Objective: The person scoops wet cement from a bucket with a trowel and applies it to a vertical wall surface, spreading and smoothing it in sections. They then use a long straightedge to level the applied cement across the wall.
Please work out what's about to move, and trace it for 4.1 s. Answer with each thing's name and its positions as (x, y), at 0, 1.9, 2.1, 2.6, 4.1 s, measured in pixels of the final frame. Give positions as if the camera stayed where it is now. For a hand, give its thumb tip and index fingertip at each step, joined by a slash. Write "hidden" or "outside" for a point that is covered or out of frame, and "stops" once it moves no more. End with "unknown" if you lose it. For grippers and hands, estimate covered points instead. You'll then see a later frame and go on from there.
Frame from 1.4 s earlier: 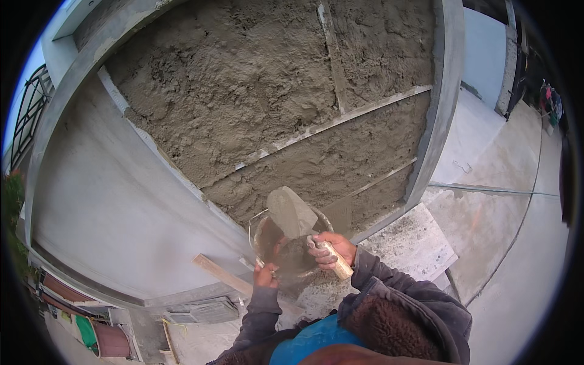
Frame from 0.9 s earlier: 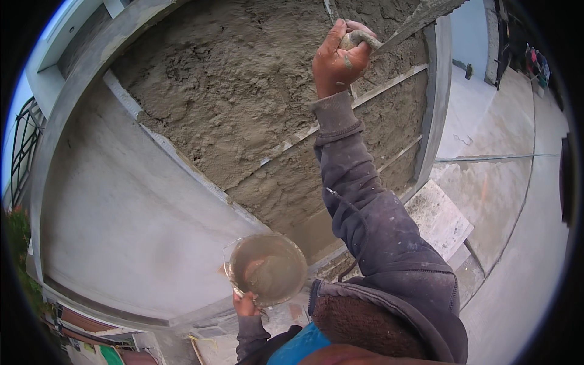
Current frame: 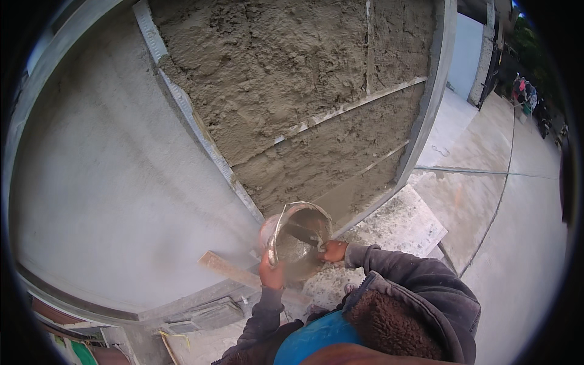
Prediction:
cement-coated orange bucket: (297, 239) (290, 250) (303, 239) (290, 239) (240, 302)
wooden-handled trowel: (312, 240) (303, 243) (307, 253) (308, 257) (185, 152)
left hand: (281, 261)/(274, 246) (276, 272)/(268, 257) (289, 263)/(278, 247) (277, 269)/(265, 255) (235, 328)/(219, 315)
right hand: (315, 261)/(321, 262) (314, 264)/(317, 254) (319, 265)/(324, 259) (316, 255)/(317, 263) (161, 139)/(163, 142)

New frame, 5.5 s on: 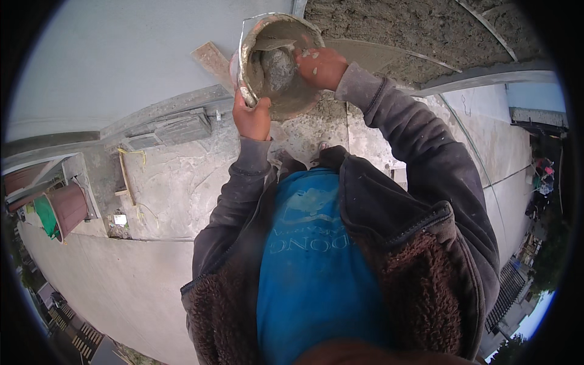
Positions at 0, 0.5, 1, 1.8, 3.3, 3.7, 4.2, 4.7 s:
cement-coated orange bucket: (278, 66) (309, 64) (310, 64) (306, 69) (267, 51) (249, 76) (275, 63) (312, 58)
wooden-handled trowel: (290, 46) (322, 85) (340, 64) (337, 59) outside hidden (307, 56) (312, 86)
left hand: (265, 99)/(250, 78) (297, 97)/(281, 79) (307, 100)/(290, 86) (295, 102)/(279, 78) (244, 86)/(232, 64) (226, 114)/(214, 91) (250, 96)/(236, 74) (274, 90)/(262, 56)
right hand: (307, 83)/(305, 71) (326, 94)/(332, 87) (332, 73)/(339, 86) (335, 82)/(338, 84) outside unknown

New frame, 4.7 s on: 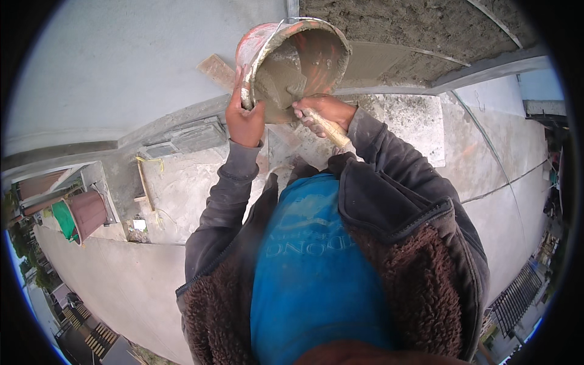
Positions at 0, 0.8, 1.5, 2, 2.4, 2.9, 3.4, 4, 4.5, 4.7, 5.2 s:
cement-coated orange bucket: (292, 68) (234, 85) (256, 74) (275, 54) (257, 81) (251, 90) (253, 86) (274, 73) (275, 77) (266, 84) (253, 95)
wooden-handled trowel: (296, 96) hidden (279, 74) (292, 68) hidden outside hidden hidden hidden hidden hidden
left hand: (257, 103)/(243, 72) (217, 125)/(206, 103) (236, 110)/(222, 88) (248, 89)/(238, 67) (235, 113)/(225, 93) (235, 127)/(222, 107) (237, 121)/(225, 101) (257, 106)/(243, 89) (259, 112)/(244, 94) (252, 119)/(237, 100) (240, 129)/(228, 111)

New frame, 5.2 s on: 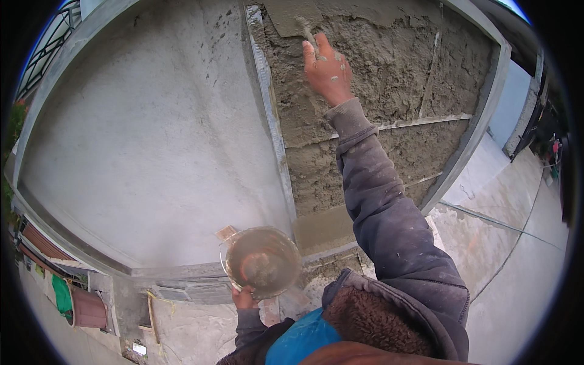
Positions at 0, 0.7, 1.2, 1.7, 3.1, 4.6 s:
cement-coated orange bucket: (261, 263) (266, 262) (276, 258) (276, 263) (309, 231) (251, 274)
wooden-handled trowel: (304, 27) (279, 69) (312, 22) (336, 35) (323, 229) (253, 158)
left hand: (251, 289)/(241, 274) (256, 289)/(245, 275) (266, 287)/(256, 273) (268, 290)/(255, 276) (299, 261)/(283, 240) (239, 299)/(230, 285)
right hand: (308, 45)/(315, 44) (300, 90)/(306, 80) (329, 47)/(330, 35) (329, 61)/(340, 48) (335, 250)/(335, 238) (266, 164)/(271, 153)

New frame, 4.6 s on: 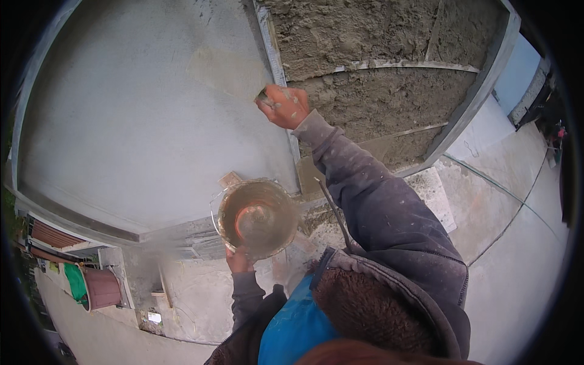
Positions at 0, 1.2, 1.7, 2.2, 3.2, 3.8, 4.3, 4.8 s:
cement-coated orange bucket: (257, 219) (297, 206) (296, 210) (301, 208) (307, 207) (316, 199) (338, 210) (351, 174)
wooden-handled trowel: (255, 91) outside outside (428, 14) outside outside (417, 11) (406, 149)
left hand: (246, 247)/(236, 232) (295, 237)/(278, 228) (297, 242)/(278, 233) (301, 243)/(283, 232) (308, 238)/(290, 228) (320, 230)/(298, 221) (351, 246)/(331, 240) (355, 205)/(337, 197)
right hand: (269, 96)/(275, 86) outside outside (430, 19)/(417, 20) outside outside (436, 11)/(425, 12) (419, 155)/(412, 153)

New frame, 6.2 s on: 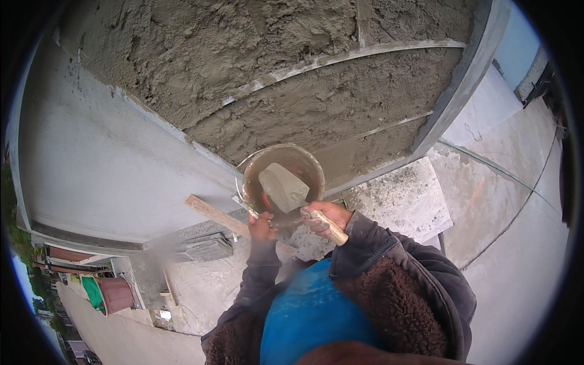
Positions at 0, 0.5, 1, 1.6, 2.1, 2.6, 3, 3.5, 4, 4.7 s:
cement-coated orange bucket: (283, 185) (217, 217) (218, 221) (216, 222) (217, 222) (238, 201) (229, 202) (236, 209) (237, 198) (209, 213)
wooden-handled trowel: (299, 203) (393, 88) (252, 58) outside outside (261, 183) (247, 185) (256, 221) (257, 192) (194, 148)
pale bucket with handle: hidden hidden hidden hidden hidden hidden hidden hidden (534, 142) (546, 167)
left hand: (270, 217)/(259, 202) (203, 244)/(197, 228) (207, 250)/(200, 235) (208, 254)/(201, 241) (210, 253)/(202, 240) (231, 232)/(222, 221) (228, 232)/(208, 216) (225, 236)/(210, 216) (219, 215)/(218, 205) (194, 232)/(192, 224)
right hand: (305, 207)/(309, 217) (350, 84)/(348, 87) (229, 98)/(234, 95) outside outside (270, 205)/(272, 195) (256, 209)/(257, 198) (254, 225)/(262, 236) (263, 195)/(257, 207) (199, 160)/(204, 141)

